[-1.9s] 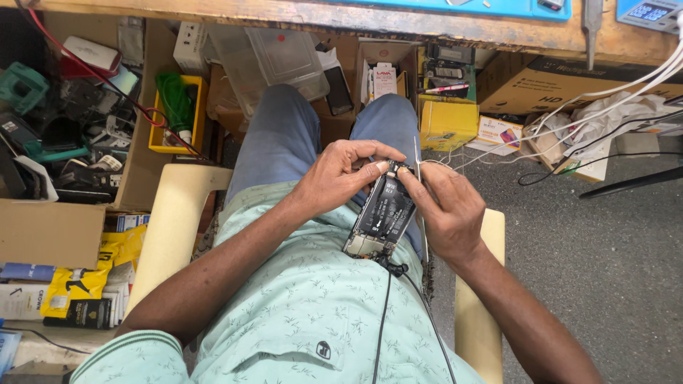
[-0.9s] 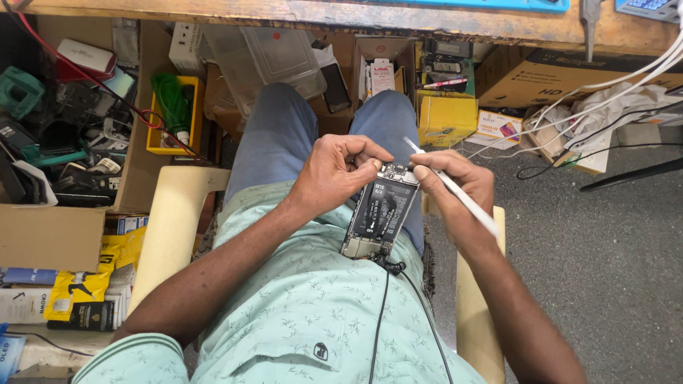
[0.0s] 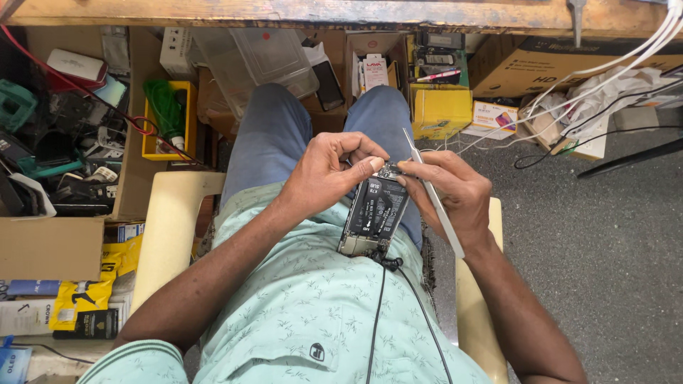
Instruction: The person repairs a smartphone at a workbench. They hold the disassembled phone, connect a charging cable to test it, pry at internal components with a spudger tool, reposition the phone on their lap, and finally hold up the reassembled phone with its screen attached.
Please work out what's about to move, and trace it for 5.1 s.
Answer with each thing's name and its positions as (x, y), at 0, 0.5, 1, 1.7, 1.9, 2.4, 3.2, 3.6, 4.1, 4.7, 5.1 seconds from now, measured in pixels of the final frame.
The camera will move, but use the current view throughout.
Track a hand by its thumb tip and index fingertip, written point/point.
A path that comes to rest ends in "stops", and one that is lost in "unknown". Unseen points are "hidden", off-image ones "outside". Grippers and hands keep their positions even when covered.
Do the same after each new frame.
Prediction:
silver tweezers: (433, 194) (424, 195) (421, 199) (423, 200) (423, 201) (422, 201) (420, 197) (446, 184) (445, 185) (443, 178) (474, 154)
left hand: (381, 163)/(385, 161) (382, 167)/(387, 161) (381, 167)/(386, 160) (373, 171)/(387, 159) (374, 171)/(389, 159) (374, 170)/(389, 158) (374, 162)/(384, 158) (375, 167)/(386, 162) (386, 171)/(387, 169) (383, 169)/(379, 171) (374, 155)/(370, 156)
right hand: (405, 182)/(406, 163) (409, 178)/(402, 167) (402, 180)/(401, 168) (402, 181)/(404, 169) (404, 180)/(405, 169) (402, 180)/(405, 168) (402, 178)/(401, 165) (402, 176)/(399, 163) (404, 177)/(397, 167) (400, 170)/(397, 164) (444, 137)/(445, 109)

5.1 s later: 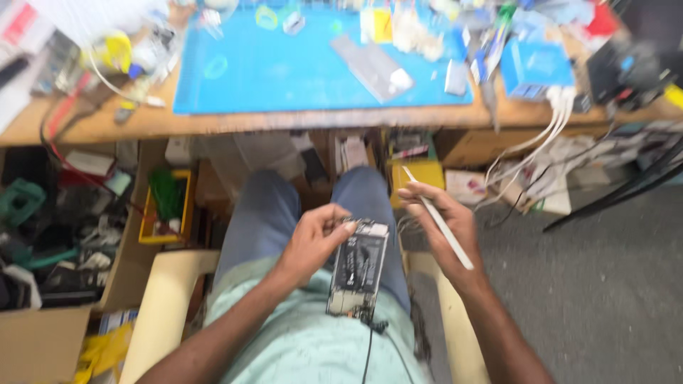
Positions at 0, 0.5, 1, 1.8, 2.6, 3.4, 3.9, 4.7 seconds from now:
opened black smartphone: (359, 269) (338, 230) (328, 239) (352, 243) (342, 246) (330, 243) (332, 256) (331, 258)
silver tweezers: (439, 219) (430, 147) (420, 69) stops
white charging cable: (512, 179) (512, 179) (512, 179) (506, 254) (521, 286) (499, 268) (467, 248) (466, 252)
left hand: (355, 225)/(352, 226) (324, 186)/(330, 181) (320, 206)/(330, 203) (353, 215)/(357, 211) (347, 205)/(351, 206) (337, 208)/(342, 207) (353, 234)/(357, 230) (356, 236)/(355, 229)
right hand: (410, 206)/(408, 184) (392, 22)/(432, 22) (573, 146)/(569, 141) (465, 294)/(468, 285) (542, 317)/(533, 325) (453, 257)/(452, 253) (387, 226)/(387, 219) (388, 231)/(388, 224)

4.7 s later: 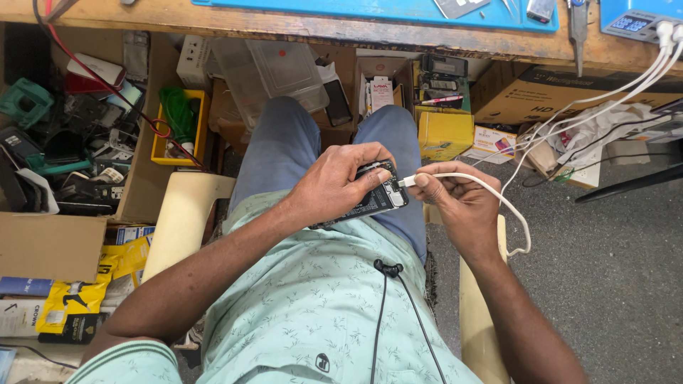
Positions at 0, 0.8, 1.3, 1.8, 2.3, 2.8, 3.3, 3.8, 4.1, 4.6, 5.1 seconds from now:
opened black smartphone: (357, 197) (356, 201) (349, 195) (360, 208) (354, 223) (385, 162) (415, 138) (432, 129) (443, 140) (439, 197) (427, 130)
white charging cable: (512, 208) (510, 212) (506, 167) (477, 167) (510, 154) (577, 160) (571, 160) (559, 161) (597, 147) (590, 146) (587, 142)
left hand: (388, 177)/(387, 170) (388, 181)/(387, 173) (390, 157)/(394, 159) (397, 153)/(405, 160) (393, 169)/(404, 176) (365, 97)/(409, 120) (412, 133)/(419, 111) (440, 117)/(444, 94) (449, 154)/(460, 120) (423, 193)/(428, 176) (434, 119)/(436, 101)
right hand: (422, 176)/(422, 170) (415, 183)/(415, 177) (423, 194)/(422, 180) (410, 186)/(402, 182) (403, 193)/(388, 177) (399, 189)/(404, 173) (403, 183)/(413, 168) (410, 176)/(420, 156) (444, 168)/(457, 146) (458, 170)/(475, 155) (428, 167)/(444, 146)

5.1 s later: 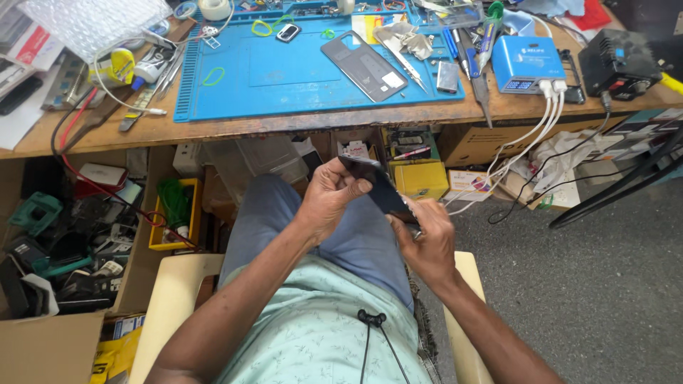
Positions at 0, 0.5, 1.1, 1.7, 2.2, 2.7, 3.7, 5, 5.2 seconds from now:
opened black smartphone: (378, 189) (377, 188) (377, 189) (362, 195) (357, 198) (363, 194) (396, 256) (365, 246) (363, 239)
white charging cable: (496, 183) (495, 187) (494, 191) (489, 200) (492, 200) (491, 201) (500, 192) stops
left hand: (377, 180)/(377, 166) (376, 164)/(382, 149) (376, 169)/(376, 157) (367, 181)/(368, 167) (358, 187)/(359, 172) (365, 221)/(367, 203) (380, 257)/(378, 241) (356, 244)/(354, 232) (356, 236)/(351, 226)
right hand: (390, 218)/(399, 199) (386, 223)/(392, 208) (378, 227)/(384, 210) (367, 233)/(379, 218) (367, 236)/(379, 215) (375, 230)/(385, 217) (415, 229)/(420, 219) (396, 245)/(404, 219) (397, 238)/(403, 218)

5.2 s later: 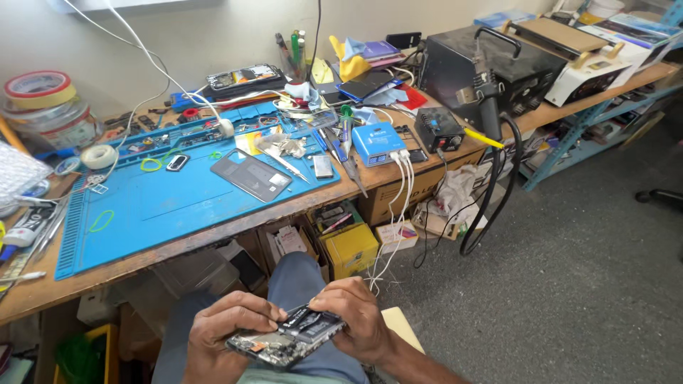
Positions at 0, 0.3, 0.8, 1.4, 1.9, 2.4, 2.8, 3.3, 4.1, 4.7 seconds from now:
opened black smartphone: (286, 335) (287, 304) (297, 274) (326, 238) stops
white charging cable: (393, 251) (393, 256) (394, 251) (402, 236) (405, 234) (403, 226) (405, 227) stops
left hand: (277, 334)/(271, 326) (280, 310)/(272, 297) (288, 278)/(279, 264) (317, 229)/(311, 218) (326, 218)/(321, 207) (326, 225)/(321, 216) stops
right hand: (321, 320)/(317, 300) (310, 315)/(316, 291) (310, 307)/(321, 270) (320, 275)/(325, 254) (323, 268)/(328, 246) (327, 273)/(331, 254) stops

